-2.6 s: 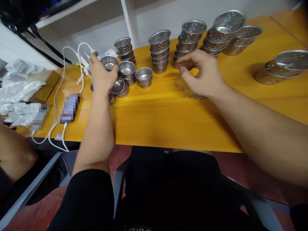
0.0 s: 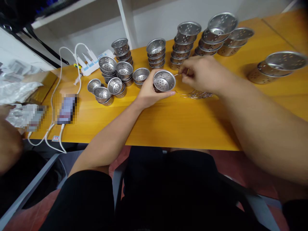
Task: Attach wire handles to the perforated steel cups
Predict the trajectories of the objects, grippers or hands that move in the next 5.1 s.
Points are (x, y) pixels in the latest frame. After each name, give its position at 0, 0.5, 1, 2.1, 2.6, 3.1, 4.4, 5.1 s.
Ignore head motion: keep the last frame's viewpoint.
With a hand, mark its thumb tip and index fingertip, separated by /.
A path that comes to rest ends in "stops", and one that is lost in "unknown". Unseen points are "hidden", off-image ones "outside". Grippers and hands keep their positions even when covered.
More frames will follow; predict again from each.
perforated steel cup: (164, 82) (163, 80) (162, 81) (164, 80) (162, 80) (160, 80) stops
curved wire handle: (179, 74) (175, 64) (189, 60) (173, 72) (170, 74) (166, 76) (168, 73) (169, 75)
left hand: (172, 92)/(164, 73) (169, 86)/(160, 68) (170, 90)/(164, 70) (176, 91)/(164, 69) (173, 85)/(165, 73) (168, 79)/(165, 73) (169, 84)/(161, 67) (171, 85)/(160, 65)
right hand: (184, 76)/(178, 78) (179, 67)/(179, 66) (180, 60)/(179, 65) (164, 73)/(162, 68) (165, 73)/(168, 77) (169, 81)/(167, 77) (165, 81)/(167, 74) (165, 86)/(165, 83)

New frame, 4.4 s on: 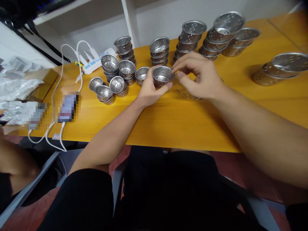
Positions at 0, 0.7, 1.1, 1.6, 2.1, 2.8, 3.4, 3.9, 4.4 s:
perforated steel cup: (163, 76) (164, 77) (166, 82) (163, 86) (128, 82) (95, 78) stops
perforated steel cup: (142, 74) (142, 74) (142, 74) (142, 74) (142, 74) (142, 74) (142, 74) (160, 76) (165, 80)
perforated steel cup: (144, 84) (144, 84) (144, 84) (144, 84) (144, 84) (144, 84) (144, 84) (164, 84) (171, 83)
left hand: (172, 84)/(164, 66) (174, 84)/(163, 64) (172, 90)/(171, 65) (166, 98)/(166, 65) unknown
right hand: (168, 80)/(171, 73) (168, 85)/(168, 82) (167, 92)/(172, 89) (170, 87)/(165, 72) (173, 84)/(167, 74) (170, 85)/(166, 76) (171, 83)/(167, 80) (164, 88)/(162, 74) (163, 96)/(164, 78)

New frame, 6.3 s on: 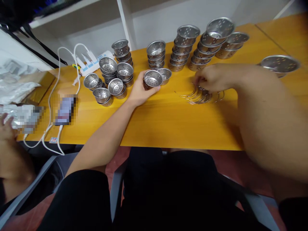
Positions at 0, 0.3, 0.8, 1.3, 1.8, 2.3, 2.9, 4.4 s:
perforated steel cup: (153, 80) (152, 79) (165, 88) (168, 89) (161, 86) (158, 81) (161, 84) (162, 85)
curved wire handle: hidden hidden hidden (183, 88) (181, 69) (171, 70) (169, 76) (168, 81)
left hand: (158, 90)/(152, 72) (159, 89)/(152, 72) (173, 94)/(166, 83) (174, 101)/(168, 80) (172, 97)/(163, 77) (168, 92)/(158, 72) (168, 94)/(161, 75) (172, 94)/(166, 77)

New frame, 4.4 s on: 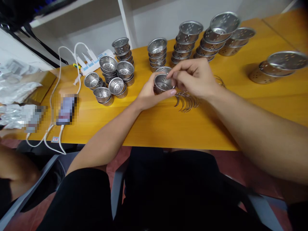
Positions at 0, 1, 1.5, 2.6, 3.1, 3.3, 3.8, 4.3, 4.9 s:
perforated steel cup: (164, 84) (162, 82) (158, 80) (141, 81) (109, 80) (110, 82) stops
perforated steel cup: (164, 70) (164, 70) (164, 70) (164, 70) (164, 70) (164, 70) (164, 70) (165, 75) (154, 80)
curved wire handle: (169, 80) (168, 81) (165, 71) hidden hidden hidden hidden hidden hidden
left hand: (173, 93)/(167, 76) (171, 92)/(165, 72) (169, 87)/(159, 69) (151, 96)/(142, 75) (116, 91)/(111, 81) (118, 92)/(114, 83) (118, 91)/(110, 75) (158, 83)/(151, 75) (159, 93)/(152, 69)
right hand: (164, 76)/(168, 79) (164, 87)/(171, 80) (166, 82)/(164, 74) (168, 80)/(169, 70) (167, 74)/(169, 74) (167, 76)/(169, 75) (169, 74)/(164, 74) (172, 83)/(169, 78) (168, 90)/(166, 86)

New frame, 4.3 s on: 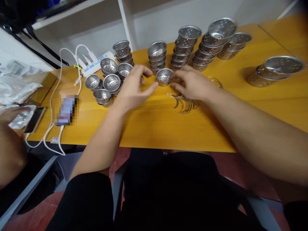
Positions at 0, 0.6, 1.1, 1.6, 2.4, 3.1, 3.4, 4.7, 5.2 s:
perforated steel cup: (165, 77) (154, 82) (154, 81) (152, 80) (152, 82) (151, 78) (151, 81) (159, 86) (160, 86)
curved wire handle: hidden hidden (171, 95) (179, 79) (182, 70) (183, 73) (184, 76) (167, 85) (166, 86)
left hand: (158, 85)/(151, 77) (159, 94)/(152, 71) (162, 93)/(153, 70) (159, 91)/(149, 70) (160, 94)/(156, 74) (156, 91)/(150, 69) (159, 95)/(152, 73) (167, 91)/(163, 80) (168, 97)/(162, 77)
right hand: (172, 85)/(168, 80) (167, 92)/(166, 87) (175, 93)/(175, 96) (180, 80)/(178, 81) (182, 70)/(176, 72) (182, 72)/(177, 73) (182, 70)/(177, 69) (166, 87)/(167, 87) (163, 91)/(169, 86)

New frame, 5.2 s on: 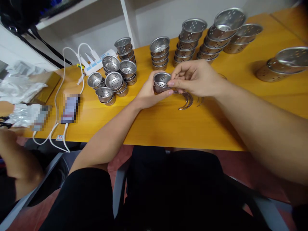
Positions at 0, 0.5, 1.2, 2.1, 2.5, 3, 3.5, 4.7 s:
perforated steel cup: (162, 82) (162, 81) (160, 80) hidden hidden hidden hidden (90, 74)
stack of perforated steel cups: (125, 50) (125, 50) (125, 50) (125, 50) (125, 50) (125, 50) hidden (143, 53)
right hand: (165, 87)/(172, 83) (166, 84)/(170, 74) (166, 92)/(162, 86) (170, 76)/(171, 72) (172, 76)/(171, 76) stops

